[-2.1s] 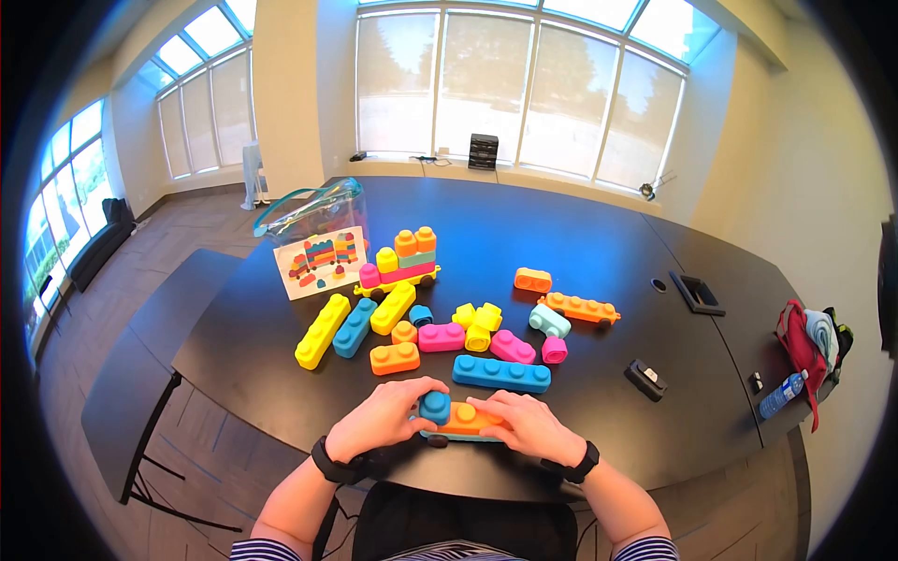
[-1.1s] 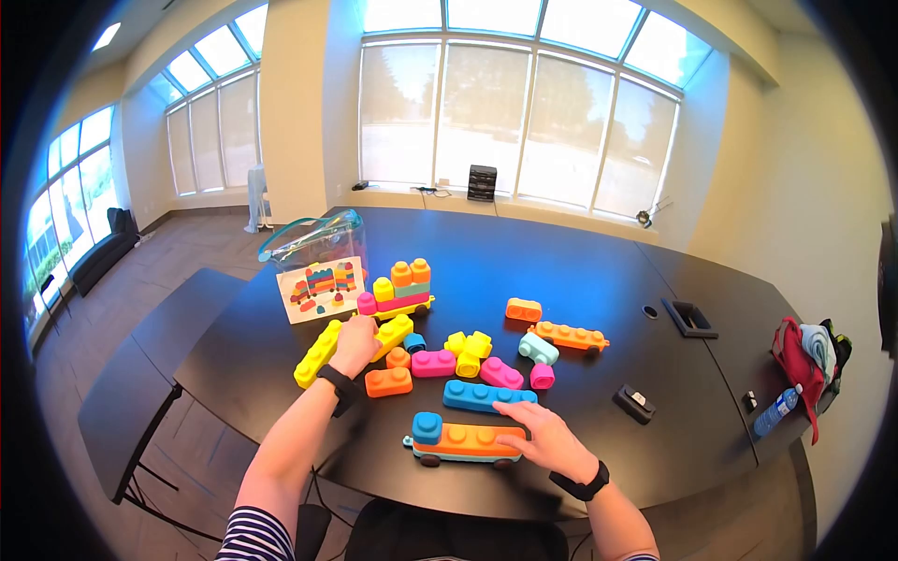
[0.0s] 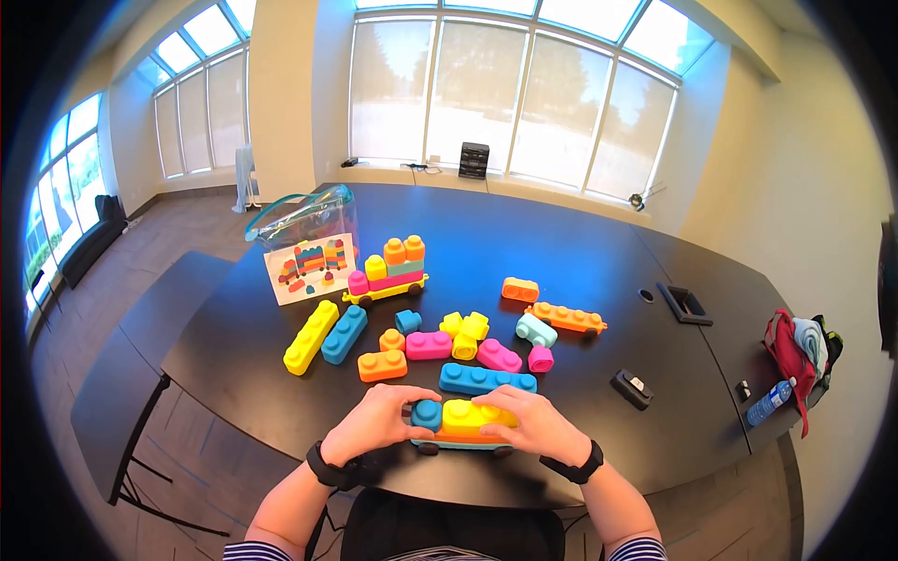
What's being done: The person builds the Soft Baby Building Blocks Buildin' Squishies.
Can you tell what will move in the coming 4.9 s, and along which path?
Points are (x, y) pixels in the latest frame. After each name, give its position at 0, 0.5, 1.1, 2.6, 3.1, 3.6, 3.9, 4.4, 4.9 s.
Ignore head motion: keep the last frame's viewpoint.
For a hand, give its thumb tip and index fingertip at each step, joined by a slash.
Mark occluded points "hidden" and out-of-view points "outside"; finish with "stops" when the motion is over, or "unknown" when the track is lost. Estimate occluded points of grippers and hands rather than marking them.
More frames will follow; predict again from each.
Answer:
pink two-stud block: (428, 345) (428, 345) (434, 344) (437, 407) stops
pink two-stud block: (498, 356) (498, 356) (498, 356) (498, 356) (495, 354) (514, 354) (504, 402) (497, 409) (499, 408)
left hand: (434, 436)/(438, 399) (438, 437)/(441, 398) (430, 355)/(431, 330) (431, 423)/(445, 389) (427, 421)/(440, 388) (418, 425)/(423, 381) (420, 426)/(425, 383) (418, 427)/(424, 381) (414, 432)/(423, 380)
right hand: (483, 431)/(477, 400) (484, 434)/(479, 405) (488, 434)/(483, 405) (492, 409)/(484, 393) (496, 362)/(506, 343) (517, 373)/(510, 339) (510, 420)/(500, 383) (501, 427)/(492, 393) (500, 423)/(490, 389)

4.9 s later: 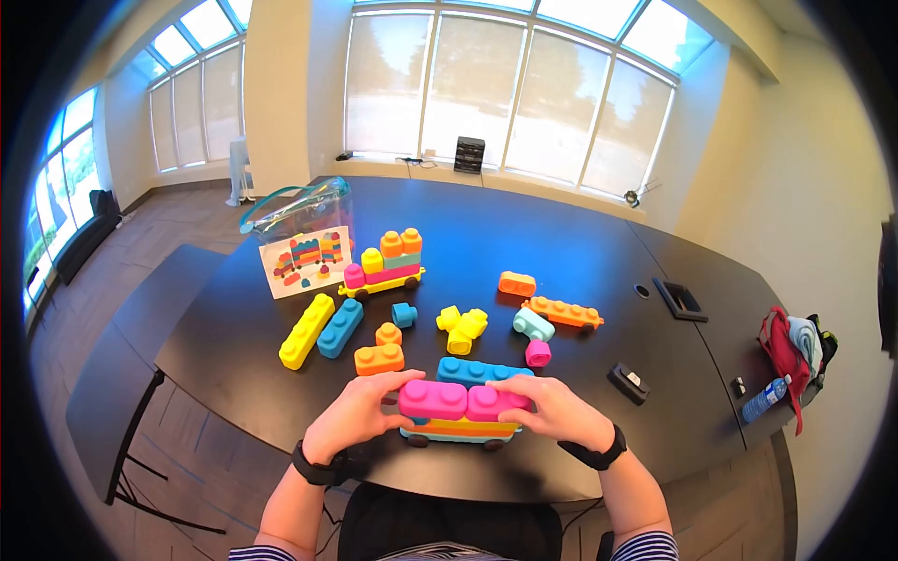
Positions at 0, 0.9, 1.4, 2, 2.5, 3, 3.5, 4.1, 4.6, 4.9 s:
light blue wagon base with long orange block: (457, 435) (504, 436) (482, 437) (478, 435) (475, 433) (473, 430) (491, 433) (494, 436) (481, 435) (480, 435)
small blue one-stud block: (420, 422) (471, 424) (444, 424) (435, 423) (431, 421) (430, 418) (443, 421) (458, 423) (442, 422) (440, 423)
yellow three-stud block: (474, 425) (522, 427) (499, 426) (494, 425) (488, 424) (486, 422) (501, 423) (504, 426) (493, 426) (490, 426)
pink two-stud block: (434, 398) (493, 404) (463, 401) (456, 409) (455, 413) (454, 413) (479, 415) (476, 414) (461, 415) (459, 415)
pink two-stud block: (498, 403) (553, 403) (526, 403) (517, 411) (509, 416) (506, 416) (524, 416) (521, 417) (508, 416) (506, 417)
long blue four-stud block: (483, 372) (483, 372) (488, 370) (497, 377) (485, 387) (483, 385) (506, 390) (504, 391) (488, 390) (487, 391)
small orange one-stud block: (387, 334) (387, 334) (387, 334) (387, 334) (387, 334) (387, 334) (387, 334) (388, 333) (387, 311) (442, 361)
left hand: (413, 427)/(422, 374) (355, 375)/(349, 337) (449, 378)/(457, 349) (444, 398)/(461, 354) (435, 415)/(461, 362) (445, 410)/(455, 356) (467, 421)/(483, 359) (373, 334)/(386, 322) (388, 321)/(391, 296) (437, 373)/(461, 334)
right hand: (500, 418)/(489, 384) (555, 419)/(547, 386) (527, 420)/(524, 382) (535, 399)/(544, 357) (533, 402)/(531, 372) (530, 404)/(525, 374) (535, 393)/(536, 365) (516, 403)/(520, 377) (500, 403)/(504, 376) (497, 404)/(500, 376)

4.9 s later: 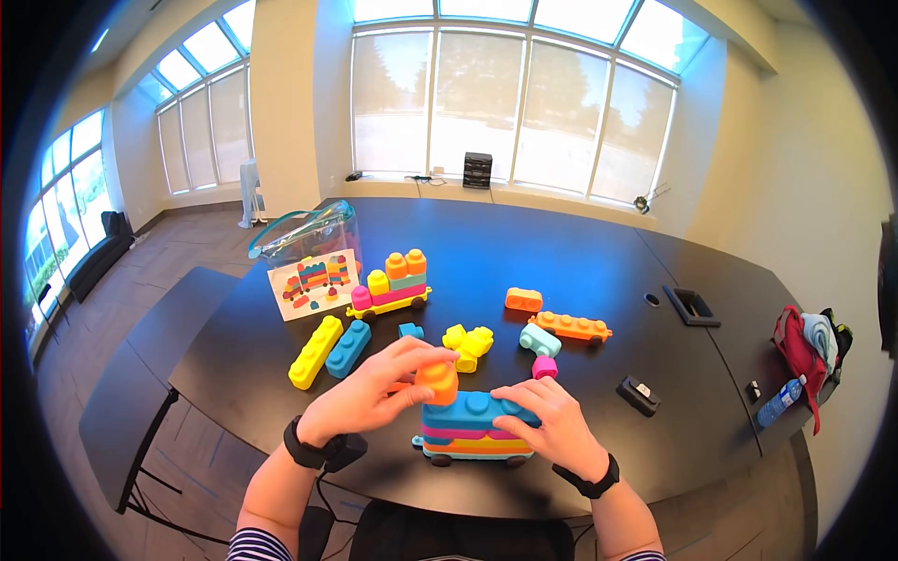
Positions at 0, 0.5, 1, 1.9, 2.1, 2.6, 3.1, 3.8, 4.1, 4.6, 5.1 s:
light blue wagon base with long orange block: (477, 453) (480, 454) (526, 455) (578, 439) (578, 441) (578, 447) (580, 413) (486, 323) (478, 308) (483, 299) (482, 298)
small blue one-stud block: (438, 442) (442, 444) (492, 444) hidden hidden (554, 431) (567, 373) (459, 293) (451, 290) (459, 281) (456, 280)
yellow three-stud block: (488, 445) (493, 446) (540, 445) (590, 429) (589, 433) (593, 437) (596, 404) (495, 311) (489, 293) (494, 285) (492, 285)
pink two-stud block: (456, 433) (458, 436) (512, 435) (574, 421) (572, 424) (574, 423) (582, 370) (470, 285) (461, 279) (469, 271) (466, 269)
pink two-stud block: (505, 435) (507, 436) (559, 436) (601, 424) (600, 427) (609, 433) (612, 402) (506, 302) (498, 283) (503, 276) (501, 275)
long blue four-stud block: (480, 411) (484, 413) (542, 414) (603, 400) (601, 403) (606, 406) (606, 367) (487, 272) (479, 263) (482, 256) (480, 254)
small orange one-stud block: (436, 381) (443, 401) (505, 398) (575, 390) (574, 390) (579, 388) (593, 330) (468, 251) (455, 249) (463, 240) (459, 240)
orange two-stud block: (523, 299) (523, 299) (523, 299) (503, 325) (480, 356) (466, 369) stops
light teal two-stud block: (539, 339) (539, 339) (539, 339) (539, 339) (539, 339) (541, 350) (511, 362) (488, 355) stops
yellow wagon with stacked blocks: (390, 289) (390, 289) (390, 289) (390, 289) (390, 289) (390, 289) (390, 289) (396, 286) (397, 286) (409, 287) (410, 288)
left hand: (433, 394)/(456, 355) (440, 417)/(461, 376) (488, 350)/(501, 308) (497, 325)/(515, 311) (470, 354)/(490, 352) (533, 378)/(551, 354) (515, 382)/(518, 349) (395, 297)/(380, 264) (396, 301)/(385, 277) (407, 301)/(398, 278) (408, 305)/(398, 280)
right hand: (496, 422)/(499, 395) (497, 422)/(502, 394) (552, 431)/(554, 398) (607, 424)/(611, 393) (604, 425)/(611, 394) (616, 431)/(617, 393) (610, 397)/(628, 359) (500, 297)/(512, 277) (496, 280)/(496, 260) (502, 274)/(499, 250) (499, 273)/(496, 247)

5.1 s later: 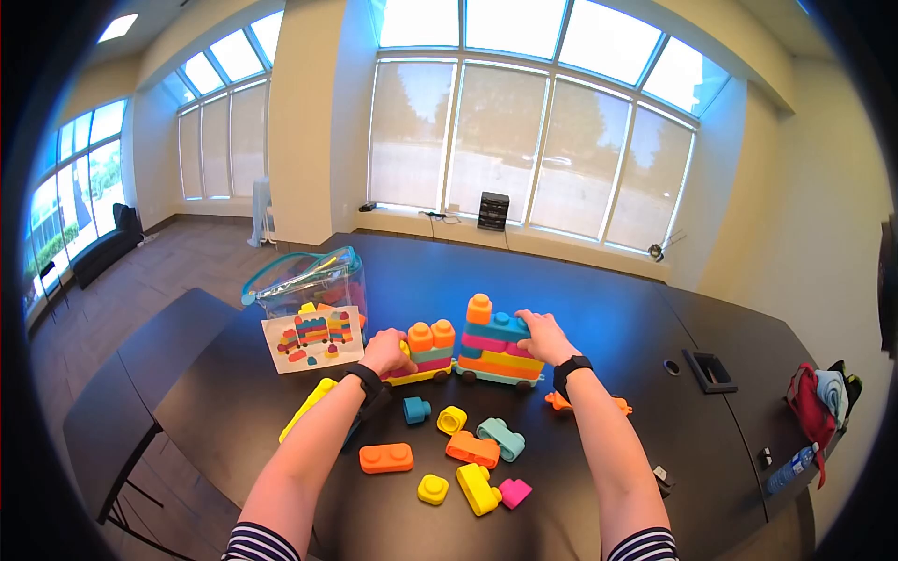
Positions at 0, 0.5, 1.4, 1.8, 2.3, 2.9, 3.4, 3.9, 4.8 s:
orange wagon base: (575, 403) (575, 403) (575, 403) (579, 400) (479, 515) (460, 545) (473, 548) (480, 556) (464, 558)
blue three-stud block: (348, 423) (348, 423) (348, 423) (348, 423) (348, 423) (345, 422) (384, 442) (472, 545) (456, 545)
yellow wagon with stacked blocks: (420, 356) (412, 358) (398, 366) stops
left hand: (415, 373)/(407, 342) (406, 375)/(397, 343) (391, 352)/(373, 310) (309, 368)/(298, 371) (316, 446)/(293, 413) (338, 429)/(329, 408) (370, 465)/(364, 430) (450, 560)/(472, 524) outside/(457, 526)
right hand: (519, 346)/(517, 316) (516, 346)/(514, 317) (561, 352)/(570, 330) (582, 421)/(583, 394) (492, 538)/(492, 503) outside/(469, 525) (506, 558)/(511, 510) (506, 558)/(510, 520) (491, 557)/(491, 528)

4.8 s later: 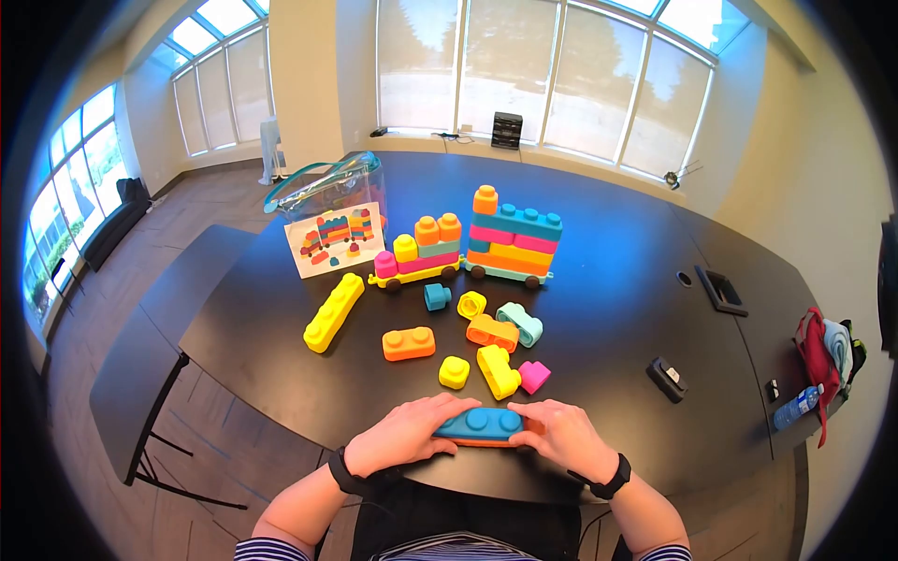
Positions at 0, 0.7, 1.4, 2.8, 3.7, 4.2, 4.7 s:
orange two-stud block: (492, 332) (492, 332) (492, 332) (492, 332) (492, 332) (488, 338) (459, 353)
blue three-stud block: (477, 424) (469, 427) (471, 426) (459, 419) stops
small yellow one-stud block: (453, 372) (453, 372) (532, 419) (519, 430) stops
yellow two-stud block: (498, 372) (498, 372) (498, 372) (495, 373) (471, 383) stops
left hand: (457, 452)/(478, 404) (444, 447)/(467, 407) (443, 445)/(467, 406) (423, 432)/(430, 396) (423, 431)/(432, 396) (424, 430)/(433, 397) (424, 433)/(427, 388)
right hand: (511, 441)/(511, 408) (469, 372)/(464, 342) (533, 438)/(526, 407) (515, 372)/(524, 362) (474, 387)/(466, 362) (492, 342)/(497, 324) (465, 373)/(474, 334)

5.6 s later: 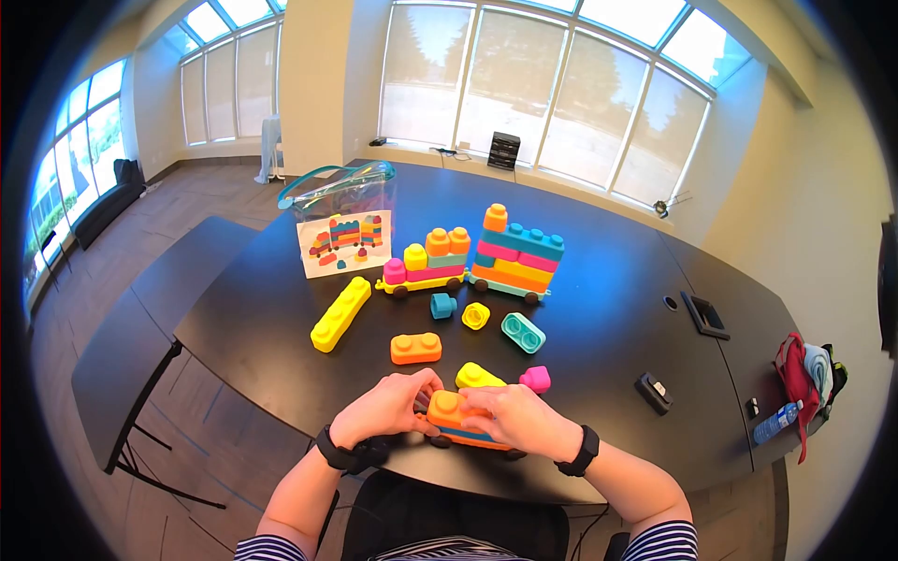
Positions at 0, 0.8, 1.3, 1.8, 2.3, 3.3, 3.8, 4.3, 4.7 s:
orange two-stud block: (452, 411) (468, 413) (468, 413) (468, 413) (468, 413) (464, 375) (463, 375) (481, 384) (476, 383)
orange two-stud block: (415, 348) (417, 348) (520, 382) (544, 381) (556, 332) (523, 383) (521, 384) (538, 389) (533, 389)
orange wagon base: (474, 443) (490, 443) (490, 443) (490, 443) (490, 443) (487, 409) (486, 408) (499, 415) (494, 415)
blue three-stud block: (466, 435) (496, 430) (496, 430) (496, 430) (496, 430) (483, 400) stops
small yellow one-stud block: hidden (539, 430) (539, 430) (539, 430) (539, 430) (524, 406) (522, 408) (542, 411) (538, 412)
yellow two-stud block: (478, 377) (478, 377) (481, 369) (483, 363) (478, 342) stops
left hand: (437, 434)/(434, 394) (401, 365)/(405, 333) (489, 397)/(505, 362) (470, 374)/(479, 350) (451, 442)/(484, 380) (453, 399)/(457, 363) (451, 399)/(456, 363) (432, 386)/(461, 364) (464, 356)/(468, 327)
right hand: (466, 427)/(467, 410) (534, 374)/(536, 344) (530, 404)/(529, 363) (554, 392)/(541, 371) (562, 346)/(556, 318) (532, 401)/(525, 371) (529, 401)/(523, 373) (546, 403)/(539, 375) (540, 404)/(534, 376)

